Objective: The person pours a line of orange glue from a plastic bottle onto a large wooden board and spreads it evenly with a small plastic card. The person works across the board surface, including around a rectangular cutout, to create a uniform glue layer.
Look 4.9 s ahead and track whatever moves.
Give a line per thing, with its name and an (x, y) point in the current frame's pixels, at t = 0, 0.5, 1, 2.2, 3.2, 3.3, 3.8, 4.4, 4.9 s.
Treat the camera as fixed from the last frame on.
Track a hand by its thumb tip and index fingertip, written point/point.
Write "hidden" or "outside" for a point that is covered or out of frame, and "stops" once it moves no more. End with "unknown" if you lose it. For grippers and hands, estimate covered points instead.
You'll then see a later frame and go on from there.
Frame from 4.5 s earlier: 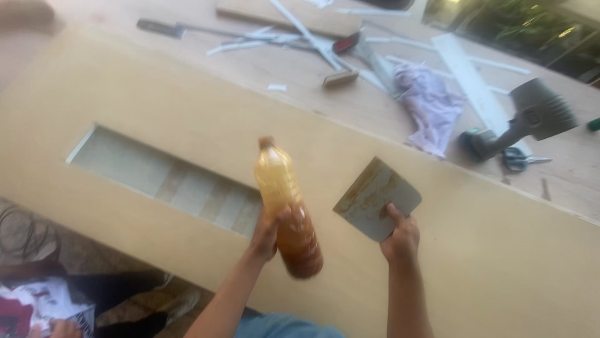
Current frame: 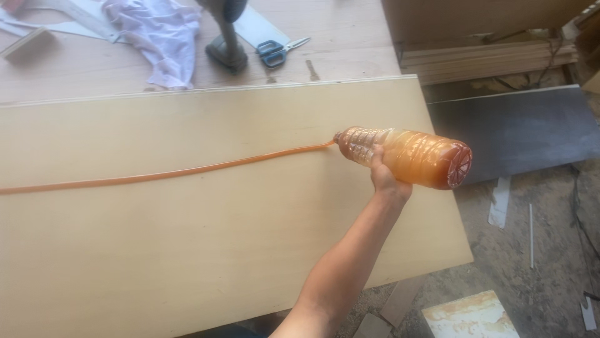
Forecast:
plastic bottle of orange glue: (403, 157) (487, 172) (367, 202) (117, 197) (41, 22) (31, 16) (43, 45) stops
white plastic spreader card: hidden hidden (443, 301) (320, 152) (278, 194) (268, 175) (287, 120) (404, 119) (408, 206)
left hand: (376, 140)/(390, 137) (467, 148)/(485, 159) (380, 182)/(381, 190) (75, 241)/(78, 181) (56, 41)/(11, 13) (44, 43)/outside (96, 299)/(82, 283) (266, 252)/(239, 232) (264, 252)/(239, 232)

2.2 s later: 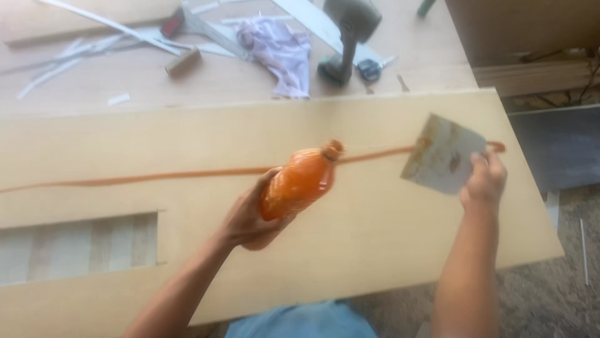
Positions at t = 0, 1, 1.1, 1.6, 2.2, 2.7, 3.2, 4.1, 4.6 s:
plastic bottle of orange glue: (296, 185) (204, 46) (200, 42) (204, 64) stops
white plastic spreader card: (443, 156) (393, 192) (387, 176) (407, 128) (498, 131) (502, 210) (545, 228) (488, 228) (505, 166)
left hand: (293, 215)/(284, 169) (222, 61)/(191, 40) (216, 63)/(186, 43) (244, 275)/(234, 260) (377, 245)/(356, 226) (379, 244)/(358, 225) (374, 241)/(352, 226) (398, 229)/(375, 211) (337, 289)/(304, 295)
right hand: (473, 156)/(474, 146) (401, 193)/(407, 189) (392, 178)/(396, 179) (416, 132)/(412, 128) (513, 133)/(499, 135) (520, 209)/(507, 210) (572, 235)/(564, 243) (507, 231)/(502, 234) (527, 173)/(511, 173)

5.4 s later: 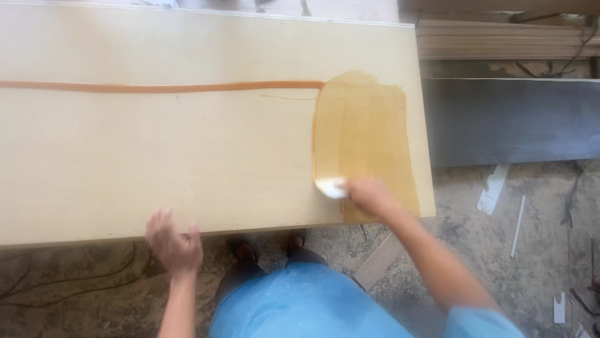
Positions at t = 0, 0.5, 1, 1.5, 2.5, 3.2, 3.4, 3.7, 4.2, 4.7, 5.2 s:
white plastic spreader card: (332, 187) (329, 91) (303, 122) (313, 223) (275, 170) (246, 84) (258, 85) (255, 159) (229, 109) (229, 146) (208, 104)
left hand: (196, 223)/(172, 209) (219, 191)/(200, 172) (215, 190)/(198, 171) (205, 188)/(189, 168) (201, 197)/(193, 174) (186, 201)/(177, 177) (182, 201)/(176, 176) (171, 203)/(164, 177) (149, 201)/(144, 176) (90, 202)/(73, 175) outside
right hand: (352, 190)/(348, 192) (341, 106)/(338, 106) (321, 132)/(319, 132) (326, 220)/(316, 221) (294, 183)/(285, 177) (263, 83)/(252, 78) (265, 89)/(265, 82) (275, 173)/(265, 161) (247, 124)/(243, 126) (239, 156)/(239, 157) (213, 115)/(209, 109)

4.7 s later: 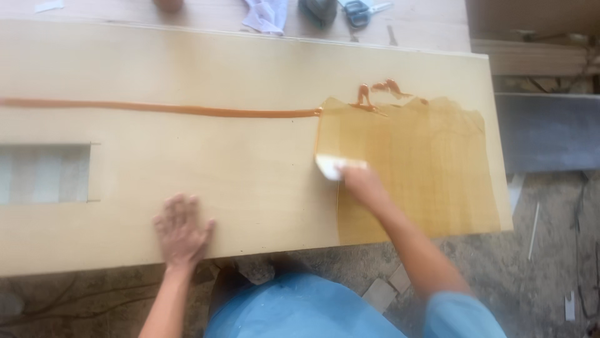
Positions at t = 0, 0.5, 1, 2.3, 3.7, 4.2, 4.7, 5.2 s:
white plastic spreader card: (337, 167) (335, 131) (309, 168) (270, 233) (244, 112) (206, 286) (192, 98) (179, 288)
left hand: (213, 220)/(196, 195) (31, 282)/(9, 295) (81, 250)/(80, 245) (147, 226)/(128, 201) (118, 236)/(106, 207) (113, 233)/(103, 206) (116, 234)/(106, 206) (80, 239)/(74, 208)
right hand: (350, 178)/(346, 177) (344, 143)/(332, 135) (327, 180)/(316, 172) (281, 242)/(282, 243) (255, 119)/(264, 115) (224, 278)/(217, 280) (200, 109)/(205, 105) (196, 280)/(189, 277)

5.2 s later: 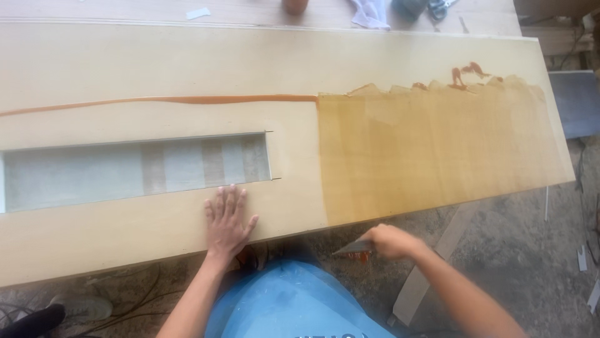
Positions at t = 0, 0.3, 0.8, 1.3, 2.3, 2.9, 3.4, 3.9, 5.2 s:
white plastic spreader card: (354, 247) (316, 91) (302, 119) (329, 220) (299, 151) (301, 144) (266, 156) (314, 151) (272, 226)
left hand: (256, 217)/(244, 192) (257, 219)/(246, 194) (255, 216)/(245, 192) (255, 215)/(246, 192) (230, 215)/(214, 191) (227, 213)/(214, 191) (196, 228)/(190, 203) (194, 227)/(187, 202) (192, 222)/(185, 199)
right hand: (373, 237)/(357, 238) (332, 106)/(326, 108) (321, 127)/(310, 124) (347, 215)/(335, 216) (316, 158)/(299, 153) (306, 175)/(304, 177) (269, 149)/(272, 149) (321, 150)/(326, 151) (286, 238)/(276, 236)

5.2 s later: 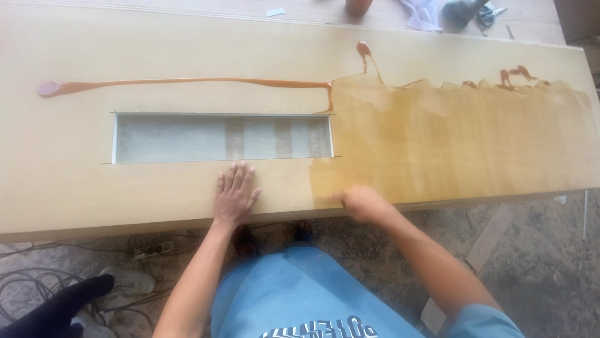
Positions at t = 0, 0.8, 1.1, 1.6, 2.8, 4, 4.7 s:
white plastic spreader card: (333, 197) (295, 162) (299, 167) (273, 176) (299, 218) (451, 120) (507, 93)
left hand: (260, 190)/(253, 170) (225, 195)/(216, 172) (226, 196)/(218, 174) (214, 199)/(208, 176) (212, 198)/(205, 170) (431, 171)/(416, 151) (494, 179)/(471, 166)
right hand: (347, 208)/(335, 207) (313, 181)/(300, 174) (308, 181)/(297, 179) (294, 183)/(278, 177) (310, 226)/(300, 216) (459, 118)/(446, 118) (521, 89)/(503, 100)

